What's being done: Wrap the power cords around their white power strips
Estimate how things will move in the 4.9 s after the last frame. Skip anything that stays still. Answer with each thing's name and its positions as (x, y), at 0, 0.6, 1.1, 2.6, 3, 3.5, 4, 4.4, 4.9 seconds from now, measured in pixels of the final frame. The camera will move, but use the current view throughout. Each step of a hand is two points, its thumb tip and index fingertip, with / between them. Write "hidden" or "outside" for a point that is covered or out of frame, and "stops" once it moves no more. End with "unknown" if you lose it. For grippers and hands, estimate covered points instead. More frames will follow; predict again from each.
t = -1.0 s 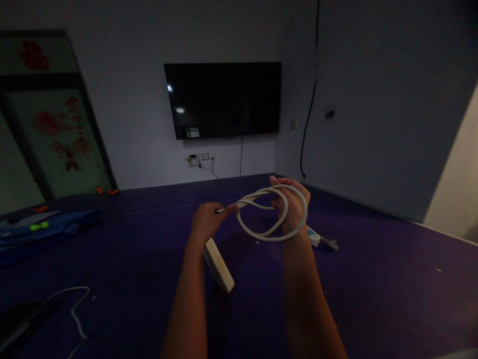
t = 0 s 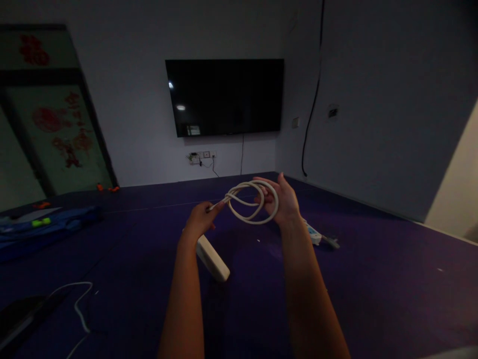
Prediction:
cream-white power strip with cord: (213, 258) (215, 259) (216, 261) (230, 280) (240, 267) (234, 239) (222, 233) (223, 236) (226, 237)
left hand: (224, 203)/(217, 215) (228, 204)/(223, 214) (242, 212)/(224, 187) (238, 216)/(233, 198) (230, 216)/(223, 204) (228, 216)/(222, 207) (227, 217)/(218, 204) (219, 207)/(201, 190) (210, 198)/(196, 191)
right hand: (277, 167)/(256, 182) (272, 172)/(262, 181) (272, 170)/(258, 181) (246, 178)/(246, 179) (249, 176)/(248, 178) (243, 178)/(245, 183) (238, 179)/(232, 182) (230, 184)/(219, 177) (236, 181)/(228, 175)

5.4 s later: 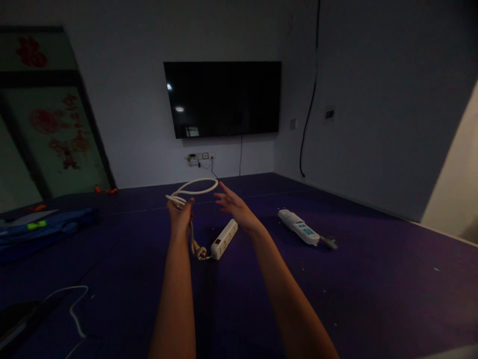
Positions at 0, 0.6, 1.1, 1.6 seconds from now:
cream-white power strip with cord: (224, 239) (224, 239) (216, 209) (191, 220)
left hand: (194, 198)/(179, 196) (188, 196)/(170, 196) (163, 209)/(157, 214) (183, 206)/(188, 213)
right hand: (221, 203)/(219, 184) (225, 248)/(217, 240) (222, 220)/(208, 219) (205, 224)/(187, 229)

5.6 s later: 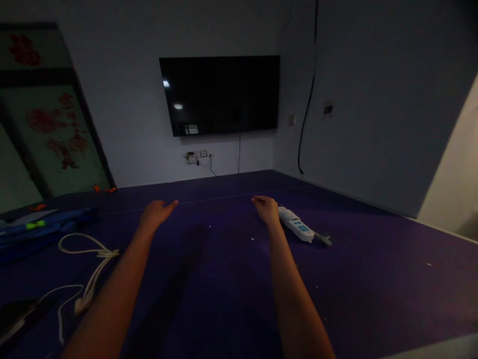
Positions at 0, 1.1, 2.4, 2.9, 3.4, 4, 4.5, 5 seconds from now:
white power strip with blue sockets and cord: (296, 224) (289, 221) (271, 183) (214, 191) (218, 198) (213, 205) (209, 219) (224, 202)
left hand: (178, 202)/(169, 210) (187, 188)/(188, 194) (195, 191)/(193, 195) (220, 206)/(217, 214) (217, 203)/(213, 210) (210, 200)/(206, 209) (192, 198)/(189, 200) (179, 202)/(175, 207)
right hand: (252, 199)/(251, 198) (279, 223)/(292, 214) (264, 184)/(277, 175) (212, 192)/(217, 185) (217, 189)/(218, 196) (211, 215)/(212, 197) (223, 236)/(210, 194) (233, 221)/(231, 177)

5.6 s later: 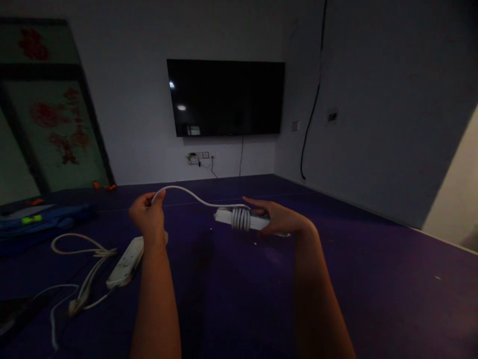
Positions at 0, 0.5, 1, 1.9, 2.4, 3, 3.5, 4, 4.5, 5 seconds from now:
white power strip with blue sockets and cord: (247, 219) (260, 194) (252, 191) (231, 217) (251, 190) (250, 216) (250, 213) (245, 191) (238, 191) (233, 201)
left hand: (162, 190)/(159, 196) (175, 203)/(168, 205) (241, 211)/(231, 194) (177, 196)/(174, 196) (198, 214)/(195, 211) (163, 188)/(159, 187) (179, 206)/(177, 207) (222, 195)/(221, 212) (238, 204)/(233, 219) (198, 190)/(202, 207)
right hand: (261, 237)/(243, 197) (262, 213)/(265, 169) (248, 201)/(248, 175) (244, 236)/(227, 192) (247, 203)/(253, 172) (258, 232)/(244, 198) (262, 235)/(244, 192) (243, 206)/(247, 174) (235, 202)/(243, 174) (241, 221)/(233, 183)

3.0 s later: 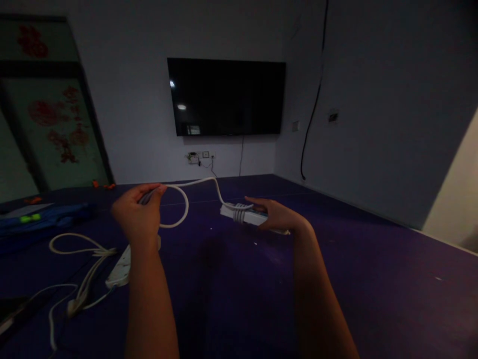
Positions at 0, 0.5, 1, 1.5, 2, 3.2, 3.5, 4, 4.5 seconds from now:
white power strip with blue sockets and cord: (252, 215) (251, 213) (246, 190) (239, 190) (235, 201) (255, 214) (274, 186) (280, 217) (263, 215)
left hand: (164, 187)/(160, 185) (180, 205)/(177, 206) (224, 194)/(222, 211) (241, 203)/(234, 219) (199, 189)/(204, 206) (138, 199)/(152, 207) (132, 206)/(144, 212) (108, 210)/(128, 206) unknown
right hand: (259, 231)/(245, 198) (264, 235)/(246, 191) (245, 205)/(248, 174) (237, 202)/(245, 174) (243, 221)/(234, 182) (269, 236)/(250, 196) (274, 209)/(272, 173) (287, 232)/(270, 208) (272, 232)/(255, 207)

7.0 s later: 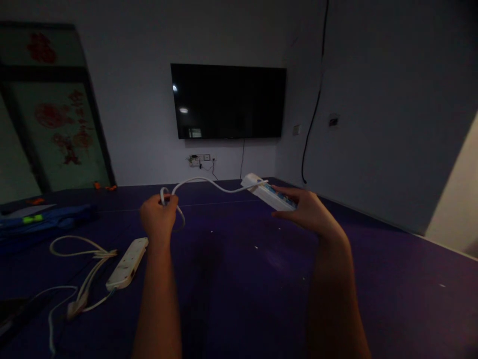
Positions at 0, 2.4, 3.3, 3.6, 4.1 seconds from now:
white power strip with blue sockets and cord: (271, 195) (236, 258) (239, 263) stops
left hand: (174, 197)/(172, 197) (162, 189)/(161, 191) (181, 189)/(178, 191) (213, 193)/(209, 197) (212, 199)/(210, 208)
right hand: (273, 214)/(270, 188) (235, 253)/(234, 256) (239, 254)/(243, 254) (227, 210)/(230, 186) (239, 194)/(234, 195)

